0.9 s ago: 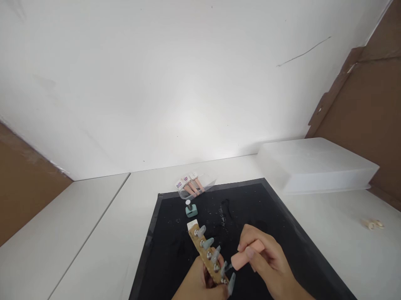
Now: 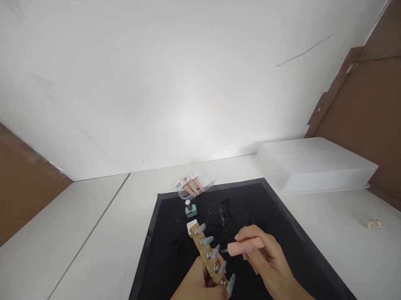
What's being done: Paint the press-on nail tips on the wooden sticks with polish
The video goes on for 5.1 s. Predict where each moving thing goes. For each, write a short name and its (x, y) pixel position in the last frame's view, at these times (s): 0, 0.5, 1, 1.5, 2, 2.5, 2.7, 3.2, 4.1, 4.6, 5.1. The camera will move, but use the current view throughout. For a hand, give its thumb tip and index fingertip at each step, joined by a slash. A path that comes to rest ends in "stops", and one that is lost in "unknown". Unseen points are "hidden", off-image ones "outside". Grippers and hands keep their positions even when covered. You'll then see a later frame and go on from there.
wooden holder with press-on nail tips: (209, 255) (209, 253) (209, 251) (208, 254) (212, 259) (215, 263) (215, 263) (213, 262) (214, 265) (212, 263) (211, 263)
peach-handled nail polish brush: (244, 246) (240, 252) (241, 251) (244, 244) (245, 257) (246, 248) (246, 246) (248, 245) (244, 242) (245, 245) (247, 246)
right hand: (245, 239)/(236, 245) (241, 251)/(231, 256) (241, 252)/(229, 251) (243, 240)/(234, 243) (247, 250)/(236, 259) (242, 238)/(239, 254) (243, 238)/(239, 253) (247, 235)/(242, 251) (240, 230)/(238, 252) (243, 234)/(238, 254) (245, 236)/(240, 250)

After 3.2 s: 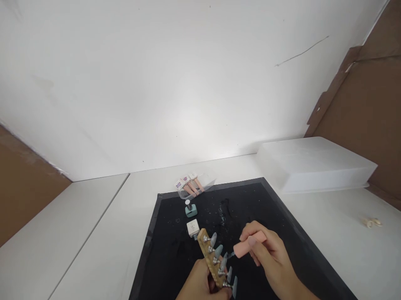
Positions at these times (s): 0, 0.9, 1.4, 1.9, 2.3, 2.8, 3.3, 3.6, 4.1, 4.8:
left hand: (229, 297)/(222, 274) (228, 298)/(223, 278) (228, 298)/(222, 275) outside/(221, 275) outside/(221, 276) (209, 254)/(220, 267) unknown
right hand: (248, 233)/(242, 249) (240, 229)/(239, 250) (243, 232)/(239, 252) (246, 234)/(240, 248) (245, 231)/(240, 245) (247, 229)/(239, 243) (249, 231)/(241, 242) (250, 231)/(244, 240) (250, 239)/(242, 247) (249, 245)/(236, 253)

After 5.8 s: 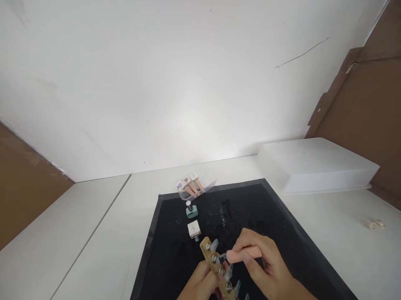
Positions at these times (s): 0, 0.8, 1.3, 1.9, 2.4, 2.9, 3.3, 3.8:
peach-handled nail polish brush: (243, 254) (247, 246) (241, 251) (243, 243) (242, 251) (240, 253) (242, 251) (247, 243)
right hand: (241, 250)/(236, 257) (246, 238)/(239, 250) (240, 241)/(233, 254) (240, 232)/(240, 250) (245, 247)/(234, 250) (238, 250)/(232, 258) (241, 249)/(235, 255) (245, 232)/(240, 245)

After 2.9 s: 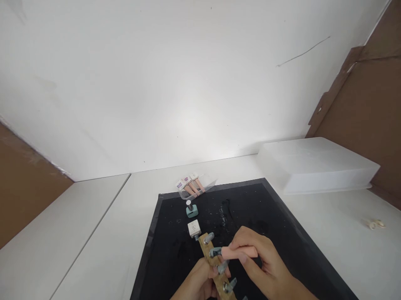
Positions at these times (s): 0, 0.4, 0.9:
wooden holder with press-on nail tips: (217, 269) (217, 269) (219, 277)
peach-handled nail polish brush: (239, 253) (241, 250) (246, 242)
left hand: (220, 264)/(225, 274) (219, 265)/(225, 275) (221, 275)/(224, 273)
right hand: (237, 249)/(231, 257) (240, 248)/(234, 254) (244, 231)/(239, 244)

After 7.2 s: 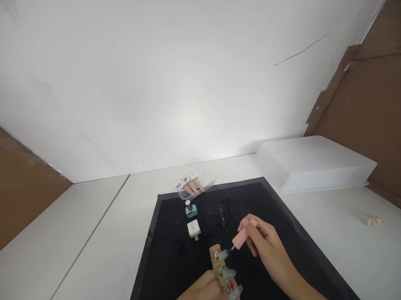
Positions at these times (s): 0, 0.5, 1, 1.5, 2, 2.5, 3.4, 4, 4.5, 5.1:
peach-handled nail polish brush: (244, 233) (246, 235) (245, 238) (245, 243) (245, 245) (244, 245) (242, 247) (243, 242) stops
right hand: (242, 216)/(241, 239) (244, 217)/(242, 237) (243, 221)/(240, 240) (242, 227)/(239, 245) (241, 230)/(240, 250) (241, 231)/(240, 250) (239, 235)/(239, 255) (239, 229)/(239, 248) (241, 229)/(238, 247) (244, 231)/(239, 248)

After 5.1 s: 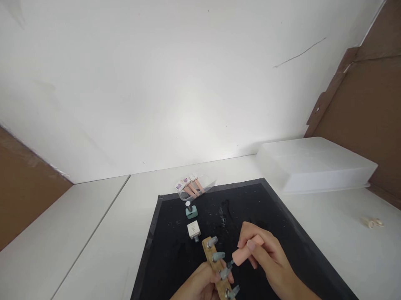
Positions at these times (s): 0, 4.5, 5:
right hand: (246, 237)/(241, 255) (238, 252)/(252, 265) (237, 261)/(247, 271)

